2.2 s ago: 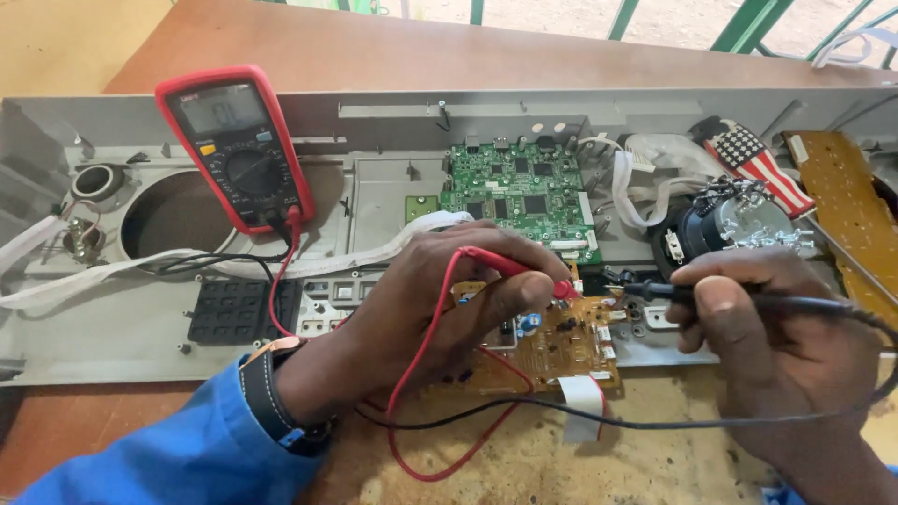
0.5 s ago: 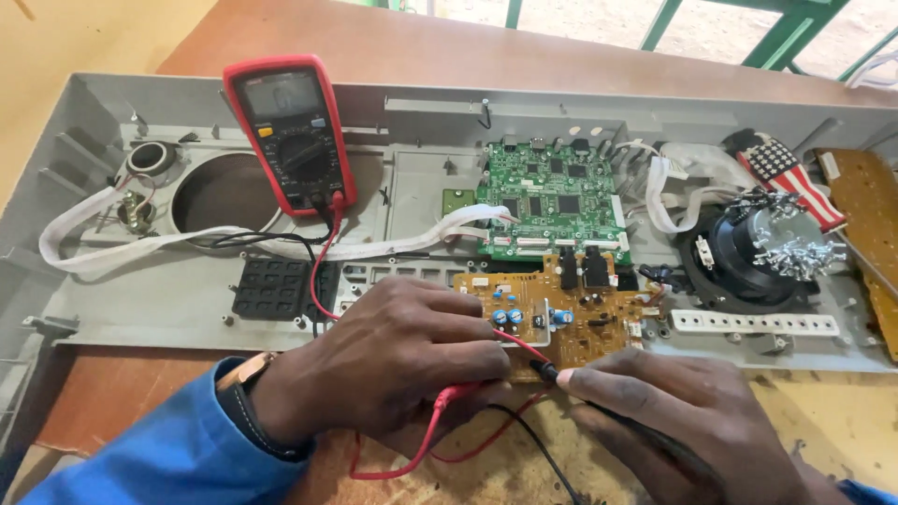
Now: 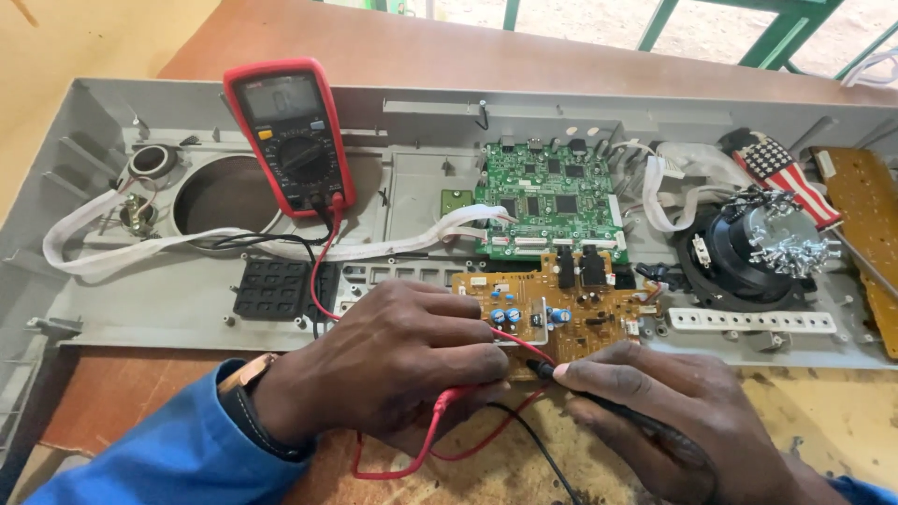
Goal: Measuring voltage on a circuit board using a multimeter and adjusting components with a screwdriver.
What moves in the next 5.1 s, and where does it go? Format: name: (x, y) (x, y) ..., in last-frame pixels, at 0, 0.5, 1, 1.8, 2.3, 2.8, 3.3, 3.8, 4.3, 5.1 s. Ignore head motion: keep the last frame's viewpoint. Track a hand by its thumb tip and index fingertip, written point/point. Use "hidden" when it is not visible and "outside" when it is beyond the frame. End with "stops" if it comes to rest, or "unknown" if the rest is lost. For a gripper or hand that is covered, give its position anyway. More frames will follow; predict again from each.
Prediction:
red multimeter probe: (470, 389) (471, 385) (470, 384) (477, 389) (473, 424) (476, 427) (401, 369) (434, 309) (473, 328) (494, 299)
black multimeter probe: (612, 405) (611, 401) (611, 392) (609, 388) (613, 388) (612, 386) (642, 396) (659, 331) (710, 331) (643, 347)
left hand: (499, 389)/(486, 378) (506, 387)/(490, 376) (501, 382)/(484, 376) (477, 368)/(484, 382) (514, 411)/(485, 388) (515, 408)/(476, 393) (444, 367)/(448, 346) (463, 311)/(479, 298) (497, 355)/(497, 321) (489, 335)/(507, 289)
right hand: (578, 412)/(560, 373) (579, 410)/(557, 373) (584, 404)/(559, 373) (588, 399)/(560, 371) (589, 399)/(563, 372) (591, 395)/(567, 371) (632, 404)/(607, 360) (671, 361)/(639, 325) (680, 337)/(664, 323) (628, 377)/(611, 360)

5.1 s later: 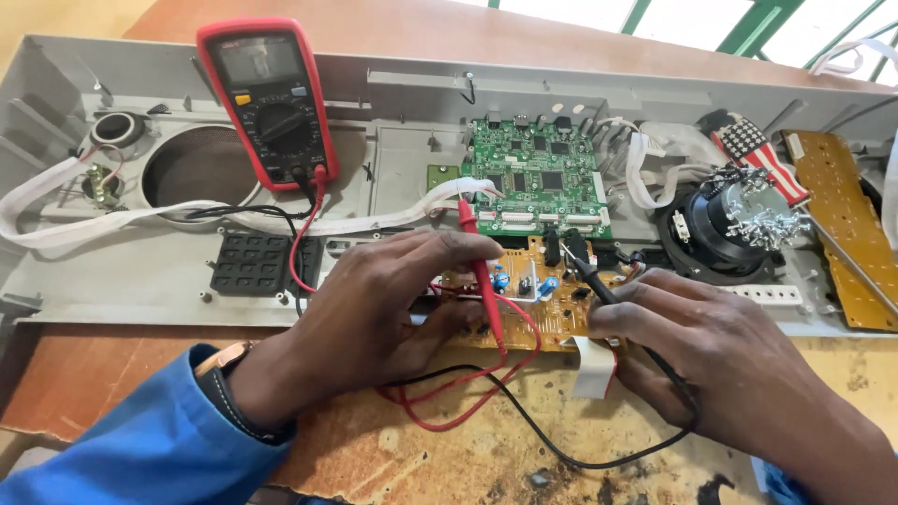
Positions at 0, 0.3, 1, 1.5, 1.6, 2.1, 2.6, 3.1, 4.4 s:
red multimeter probe: (481, 272) (466, 274) (473, 355) (436, 319) (434, 301) (464, 273) (482, 271) (481, 278) (486, 295)
black multimeter probe: (624, 318) (641, 318) (700, 210) (691, 210) (687, 222) (610, 283) (604, 278) (615, 276) (619, 312)
brown circuit board with green underside: (533, 290) (528, 293) (565, 266) (540, 259) stops
left hand: (476, 308)/(494, 261) (469, 295)/(479, 257) (484, 432)/(501, 339) (482, 319)/(491, 283) (471, 300)/(482, 261) (491, 277)/(510, 242) (502, 282)/(524, 233) (501, 287)/(521, 245) (505, 308)/(527, 274)
right hand: (610, 348)/(594, 332) (619, 349)/(605, 322) (646, 216)/(651, 204) (648, 210)/(640, 197) (656, 215)/(634, 202) (589, 290)/(590, 253) (585, 286)/(583, 250) (596, 284)/(589, 243) (583, 303)/(585, 267)

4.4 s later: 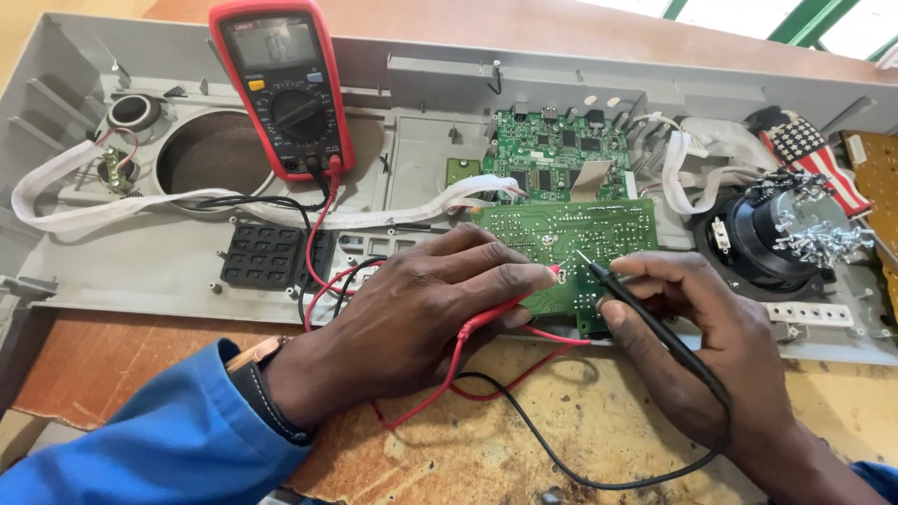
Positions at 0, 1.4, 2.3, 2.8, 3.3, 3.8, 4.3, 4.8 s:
red multimeter probe: (508, 302) (504, 308) (507, 306) (508, 310) (505, 309) (502, 310) (481, 264) (530, 232)
black multimeter probe: (651, 323) (658, 335) (647, 336) (651, 336) (649, 336) (724, 285) (697, 299) (703, 304)
left hand: (528, 317)/(554, 280) (529, 320)/(560, 283) (526, 326)/(558, 286) (526, 329)/(558, 293) (526, 324)/(558, 289) (527, 325)/(553, 287) (517, 273)/(537, 249) (562, 252)/(560, 243)
right hand: (611, 311)/(616, 272) (619, 321)/(618, 290) (609, 322)/(607, 293) (612, 321)/(610, 295) (608, 323)/(603, 298) (677, 268)/(686, 244) (647, 293)/(641, 260) (652, 296)/(632, 279)

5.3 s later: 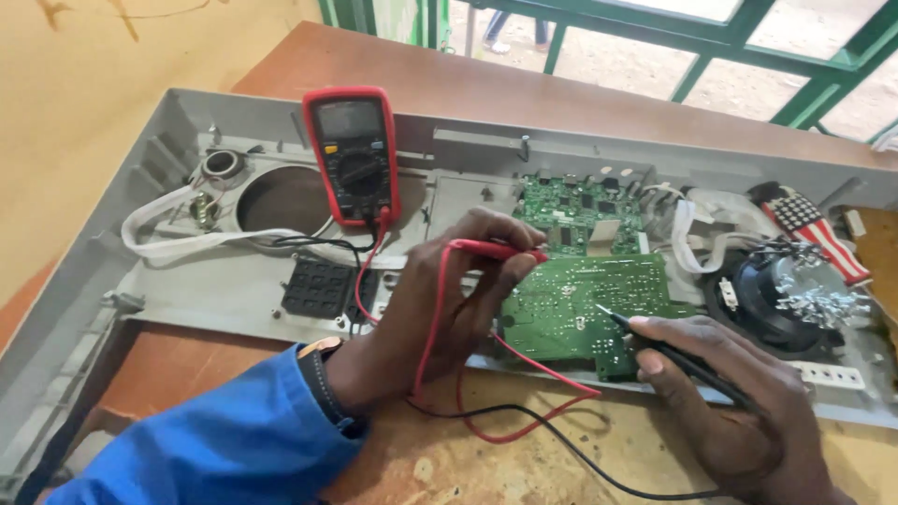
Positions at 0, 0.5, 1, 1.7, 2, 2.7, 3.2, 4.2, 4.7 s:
red multimeter probe: (498, 251) (501, 262) (504, 268) (484, 275) (481, 271) (483, 281) (481, 279) (477, 291) (477, 300)
black multimeter probe: (679, 359) (629, 325) (614, 337) (620, 329) (616, 329) (605, 334) (604, 334) (638, 332) (631, 340)
left hand: (529, 259)/(527, 252) (526, 273)/(528, 270) (524, 276)/(524, 273) (513, 275)/(509, 278) (505, 275)/(505, 276) (503, 286)/(508, 280) (498, 293)/(502, 282) (502, 299)/(506, 292) (501, 315)/(499, 308)
right hand: (644, 362)/(635, 328) (600, 323)/(602, 282) (593, 339)/(584, 297) (602, 336)/(592, 293) (602, 337)/(588, 289) (592, 340)/(572, 289) (589, 339)/(568, 289) (627, 338)/(598, 304) (614, 341)/(593, 307)

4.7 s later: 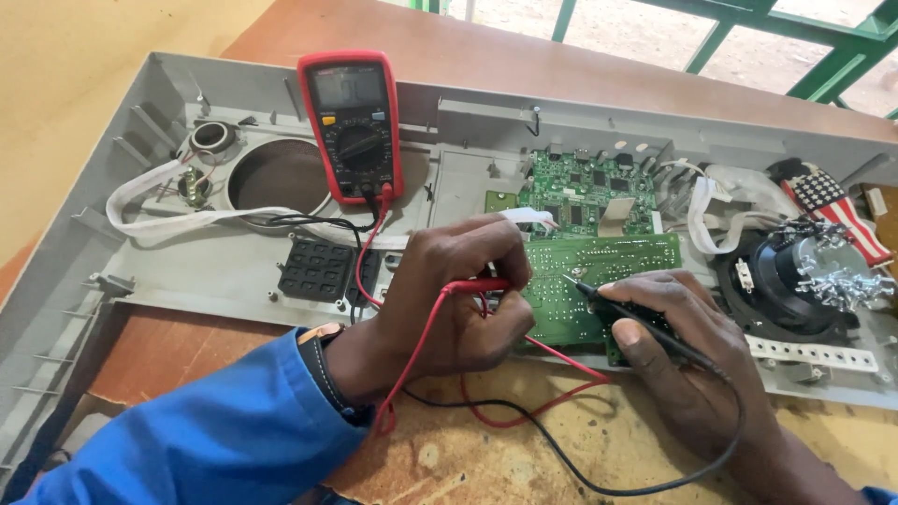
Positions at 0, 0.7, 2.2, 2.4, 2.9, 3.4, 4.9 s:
red multimeter probe: (484, 285) (486, 281) (500, 297) (500, 296) (501, 301) (498, 299) (513, 300)
left hand: (510, 300)/(508, 293) (509, 295)/(506, 288) (523, 305)/(527, 300) (526, 303)/(529, 298) (523, 306)/(528, 300) (522, 306)/(525, 300) (541, 300)/(544, 301)
right hand: (626, 327)/(604, 291) (624, 327)/(600, 293) (631, 336)/(596, 305) (631, 336)/(597, 304) (629, 335)/(598, 306) (628, 334)/(596, 305) (652, 321)/(615, 301)

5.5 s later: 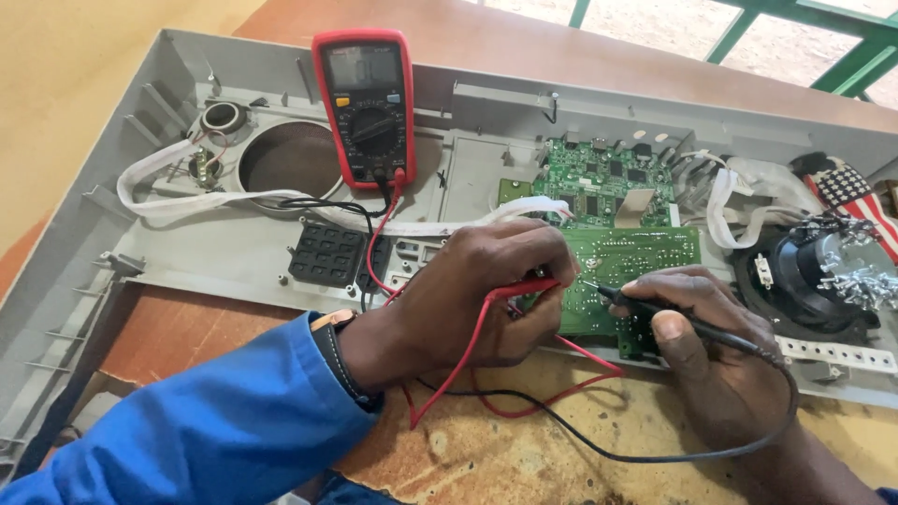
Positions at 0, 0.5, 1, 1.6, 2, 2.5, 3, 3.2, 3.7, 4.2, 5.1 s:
red multimeter probe: (529, 286) (525, 301) (525, 303) (524, 302) (528, 302) (525, 303) (524, 304) (523, 304) (521, 302) (523, 303) (548, 293)
black multimeter probe: (676, 320) (691, 326) (685, 323) (679, 322) (694, 329) (693, 326) (691, 324) (691, 324) (690, 323) (693, 321) (746, 304)
left hand: (561, 291)/(561, 291) (557, 305)/(556, 302) (550, 306)/(557, 303) (547, 308)/(553, 303) (562, 299)/(562, 302) (559, 303)/(558, 304) (558, 309)/(557, 305) (556, 306)/(556, 304) (560, 307)/(556, 305) (561, 313)/(556, 305) (580, 292)/(595, 280)
right hand: (661, 314)/(625, 294) (663, 315)/(639, 299) (655, 317)/(635, 290) (646, 313)/(629, 289) (663, 318)/(634, 306) (660, 316)/(634, 307) (657, 312)/(633, 307) (657, 313)/(633, 305) (657, 312)/(632, 304) (659, 311)/(634, 302) (723, 296)/(698, 256)

